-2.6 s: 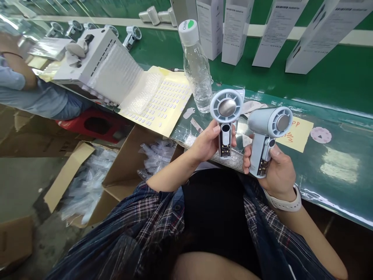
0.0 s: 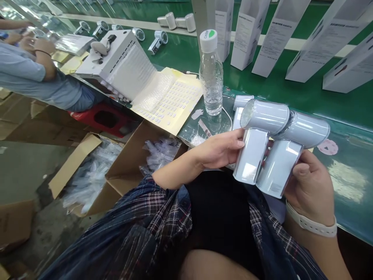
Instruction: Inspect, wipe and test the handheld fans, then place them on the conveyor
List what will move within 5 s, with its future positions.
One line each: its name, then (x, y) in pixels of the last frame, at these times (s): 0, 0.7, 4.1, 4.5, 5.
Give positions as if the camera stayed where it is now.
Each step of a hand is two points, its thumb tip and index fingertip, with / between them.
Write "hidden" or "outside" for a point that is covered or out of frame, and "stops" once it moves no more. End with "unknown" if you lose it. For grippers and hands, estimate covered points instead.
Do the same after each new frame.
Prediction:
light blue handheld fan: (259, 136) (253, 136) (265, 133) (269, 142) (274, 152)
light blue handheld fan: (290, 148) (289, 146) hidden hidden (338, 203)
left hand: (249, 143)/(263, 136) (254, 135)/(259, 143) (255, 170)/(260, 108) unknown
right hand: (293, 160)/(281, 146) (302, 148)/(271, 154) unknown

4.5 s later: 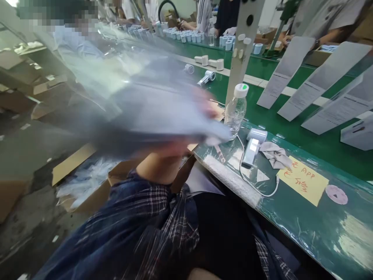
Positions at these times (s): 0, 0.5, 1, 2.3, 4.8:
light blue handheld fan: (283, 173) (286, 184) (289, 193) (336, 183) hidden
bubble wrap bag: (179, 109) (179, 109) (179, 109) (223, 108) hidden
bubble wrap bag: hidden hidden hidden (178, 91) (169, 87)

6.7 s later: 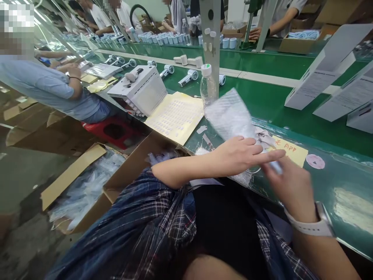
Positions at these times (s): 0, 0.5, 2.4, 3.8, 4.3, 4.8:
light blue handheld fan: (269, 158) (319, 206) hidden hidden hidden hidden
light blue handheld fan: hidden hidden hidden hidden (232, 117) (241, 119)
light blue handheld fan: (221, 79) (221, 79) (238, 94) hidden (232, 99) (244, 103)
bubble wrap bag: (232, 118) (334, 197) hidden hidden hidden hidden
white charging cable: (232, 162) (232, 162) (232, 162) (227, 163) (227, 160) (237, 155)
left hand: (251, 150)/(276, 149) (274, 122)/(286, 106) unknown
right hand: (261, 159)/(265, 158) outside/(371, 197) (248, 110)/(248, 111) (239, 145)/(238, 153) (244, 144)/(245, 154) (255, 146)/(259, 139)

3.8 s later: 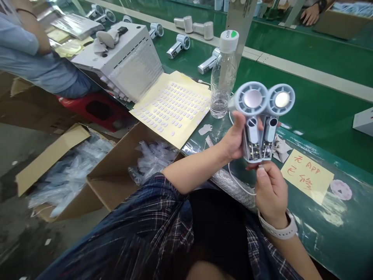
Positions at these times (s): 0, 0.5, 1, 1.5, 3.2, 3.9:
light blue handheld fan: hidden (254, 125) (270, 131) (284, 128) (275, 124) (277, 135)
light blue handheld fan: hidden (293, 117) (317, 129) (353, 154) (336, 160) (343, 166)
white charging cable: (234, 179) (235, 177) (249, 173) stops
right hand: (257, 164)/(251, 170) (264, 164)/(260, 174) (280, 170)/(284, 157) (310, 169)/(308, 162) (310, 170)/(298, 161) (354, 170)/(306, 166)

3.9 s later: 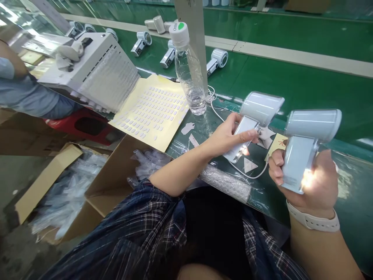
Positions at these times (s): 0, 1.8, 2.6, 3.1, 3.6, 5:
light blue handheld fan: (252, 122) (246, 130) (244, 132) (237, 122) (238, 117) (282, 117)
light blue handheld fan: (307, 144) (267, 136) (263, 145) (273, 127) (265, 114) (328, 129)
gray wiping cloth: (266, 137) (283, 131) (279, 130) (309, 120) hidden hidden
left hand: (260, 131)/(244, 123) (246, 110)/(257, 142) (256, 122)/(256, 145) (241, 112)/(248, 139) (237, 113)/(256, 134) (283, 117)/(263, 121)
right hand: (322, 145)/(283, 149) (288, 127)/(293, 123) (267, 137)/(273, 110) (308, 108)/(284, 115) (267, 132)/(261, 123) (318, 139)/(323, 122)

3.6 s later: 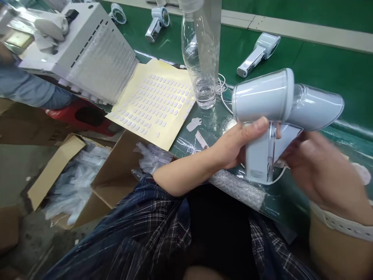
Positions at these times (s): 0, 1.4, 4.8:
light blue handheld fan: (262, 117) (326, 118) hidden
light blue handheld fan: (306, 115) outside hidden
left hand: (269, 113)/(282, 138) (340, 122)/(291, 120) unknown
right hand: (297, 135)/(285, 122) (365, 147)/outside outside

